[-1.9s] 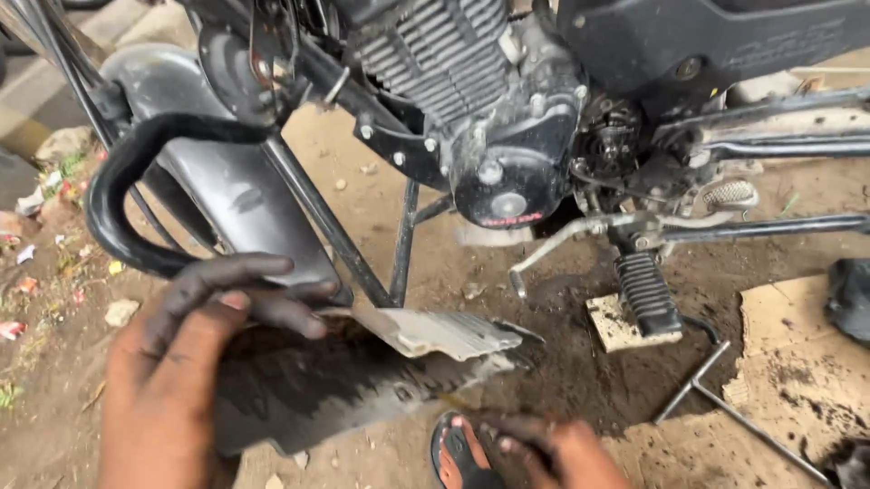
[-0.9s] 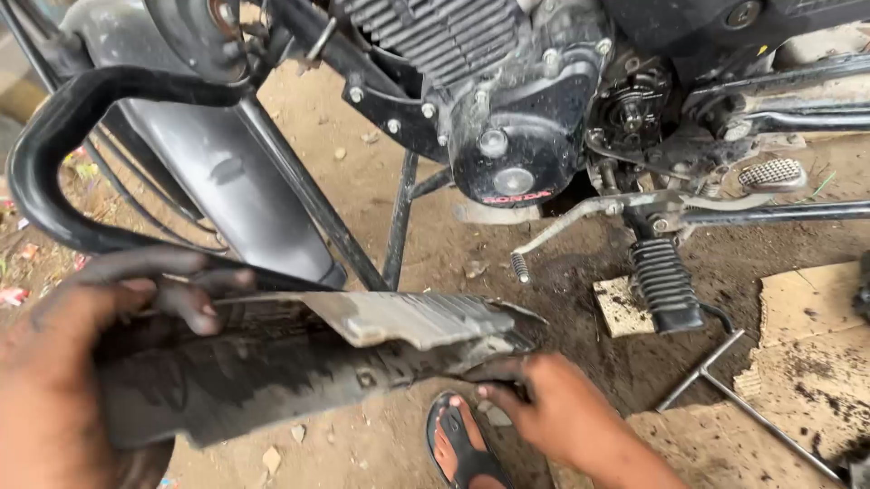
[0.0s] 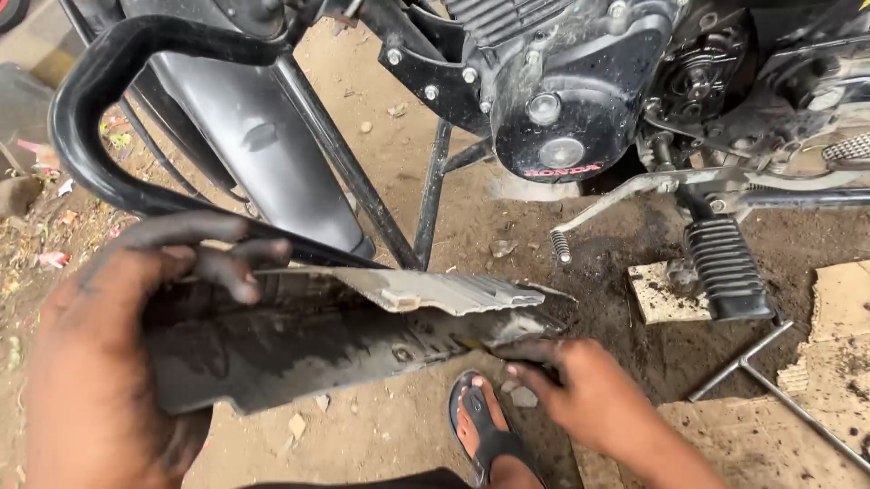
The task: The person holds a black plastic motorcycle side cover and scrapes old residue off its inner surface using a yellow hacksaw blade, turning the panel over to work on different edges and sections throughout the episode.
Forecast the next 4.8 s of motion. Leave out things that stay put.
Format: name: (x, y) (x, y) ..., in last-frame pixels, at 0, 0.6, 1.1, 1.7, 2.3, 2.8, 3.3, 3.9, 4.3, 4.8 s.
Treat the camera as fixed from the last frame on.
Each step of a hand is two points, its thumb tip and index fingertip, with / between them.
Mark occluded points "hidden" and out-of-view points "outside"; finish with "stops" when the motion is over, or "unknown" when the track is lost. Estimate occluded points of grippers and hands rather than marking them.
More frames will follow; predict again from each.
black plastic motorcycle cover: (333, 337) (332, 343) (337, 350) (345, 348) (346, 352) (338, 345) (333, 335) stops
yellow hacksaw blade: (492, 350) (487, 347) (469, 333) (477, 337) (470, 344) (526, 359) (480, 331) (475, 329) (497, 334) (505, 351)
left hand: (163, 261)/(222, 234) (170, 270)/(231, 240) (203, 278)/(265, 248) (213, 268)/(277, 238) (214, 270)/(272, 241) (188, 256)/(253, 227) (180, 261)/(245, 237) (173, 256)/(243, 233) (163, 247)/(231, 225) (150, 259)/(225, 257)
right hand: (523, 384)/(515, 370) (498, 367)/(490, 358) (488, 362)/(483, 348) (488, 362)/(479, 343) (495, 371)/(479, 346) (530, 376)/(519, 356) (493, 358)/(488, 344) (490, 360)/(480, 338) (525, 363)/(514, 333) (536, 385)/(512, 352)

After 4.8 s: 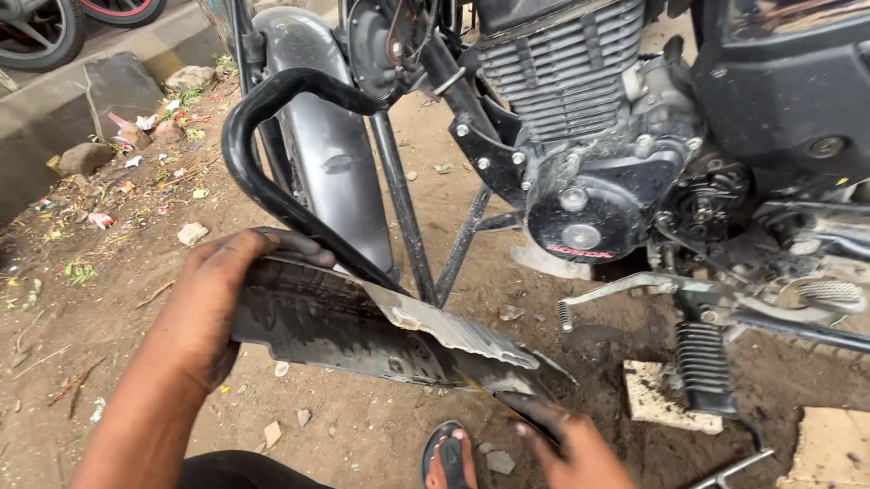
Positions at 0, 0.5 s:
left hand: (262, 233)/(309, 247) (253, 238)/(289, 252)
right hand: (522, 442)/(506, 405) (532, 415)/(507, 382)

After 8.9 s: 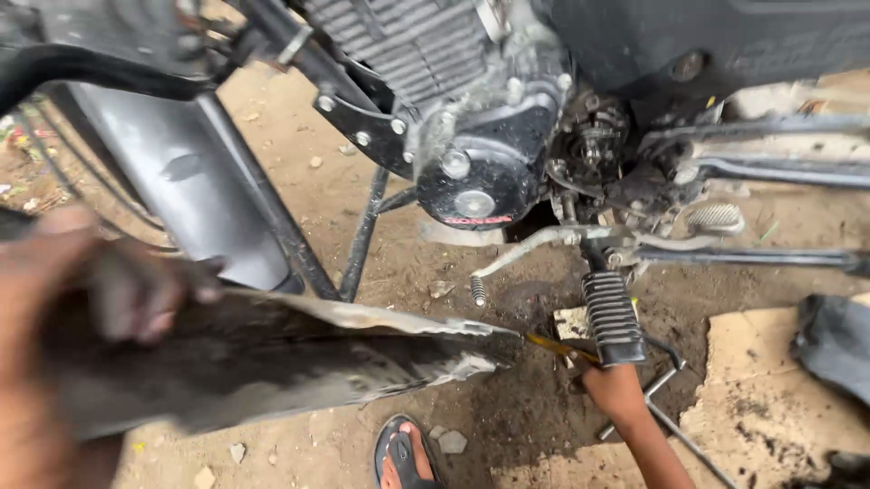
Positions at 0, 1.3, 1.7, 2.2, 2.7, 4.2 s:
black plastic motorcycle cover: (265, 360) outside (451, 444) (432, 448) outside outside
yellow hacksaw blade: (560, 349) (637, 330) (653, 330) (611, 331) (607, 345) (588, 354)
left hand: (56, 216)/(101, 319) outside (519, 444)/(486, 442) (497, 425)/(472, 413) (500, 482)/(465, 465) outside
right hand: (576, 358)/(570, 346) (640, 334)/(631, 315) (649, 334)/(640, 313) (631, 343)/(623, 322) (626, 350)/(616, 332) (602, 360)/(594, 347)

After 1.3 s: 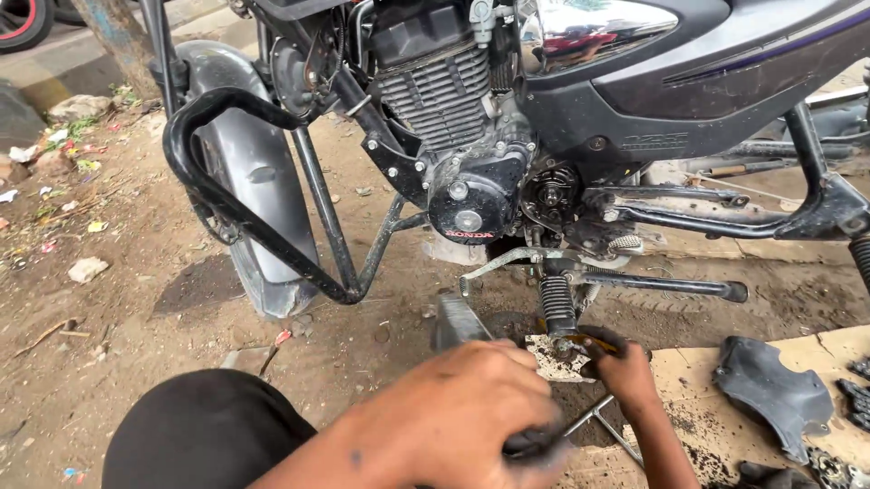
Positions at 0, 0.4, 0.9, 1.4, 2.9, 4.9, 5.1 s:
black plastic motorcycle cover: (465, 342) (455, 304) (443, 310) (444, 327) (369, 352) hidden (303, 374)
yellow hacksaw blade: (585, 341) (596, 341) (565, 344) (561, 354) (545, 361) (381, 398) (376, 390)
left hand: (562, 458)/(523, 436) (494, 298)/(474, 313) (484, 288)/(466, 301) (486, 292)/(463, 312) (359, 270)/(342, 305) unknown
right hand: (586, 343)/(581, 329) (593, 343)/(588, 327) (580, 353)/(575, 338) (575, 358)/(569, 345) (555, 365)/(551, 357) (394, 395)/(393, 394) (395, 397)/(388, 384)

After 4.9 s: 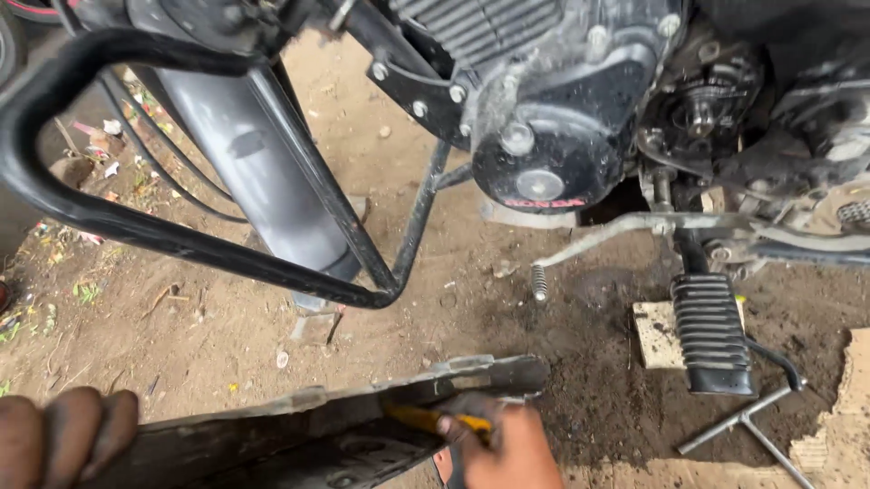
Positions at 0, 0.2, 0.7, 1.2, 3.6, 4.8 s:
black plastic motorcycle cover: hidden (292, 465) (264, 465) (258, 461) hidden hidden
yellow hacksaw blade: (435, 420) (420, 426) (413, 414) (422, 417) (487, 413) (486, 413)
right hand: (451, 418)/(451, 412) (446, 437)/(437, 419) (465, 433)/(445, 412) (471, 428)/(447, 404) (509, 420)/(501, 406) (513, 433)/(487, 407)

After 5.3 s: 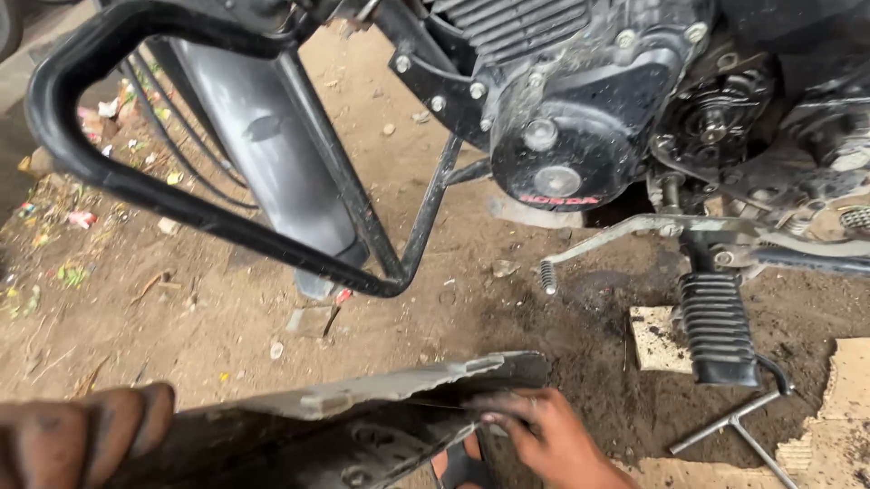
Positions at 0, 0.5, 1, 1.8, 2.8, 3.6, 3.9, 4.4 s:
black plastic motorcycle cover: hidden (278, 449) outside outside outside outside outside outside
yellow hacksaw blade: (449, 406) (384, 430) (404, 419) (422, 419) (408, 430) (434, 423) (444, 415) (431, 416)
right hand: (499, 422)/(473, 402) (457, 459)/(427, 434) (484, 432)/(456, 420) (508, 436)/(470, 412) (472, 451)/(446, 434) (467, 445)/(456, 419) (471, 433)/(461, 416) (466, 435)/(458, 412)

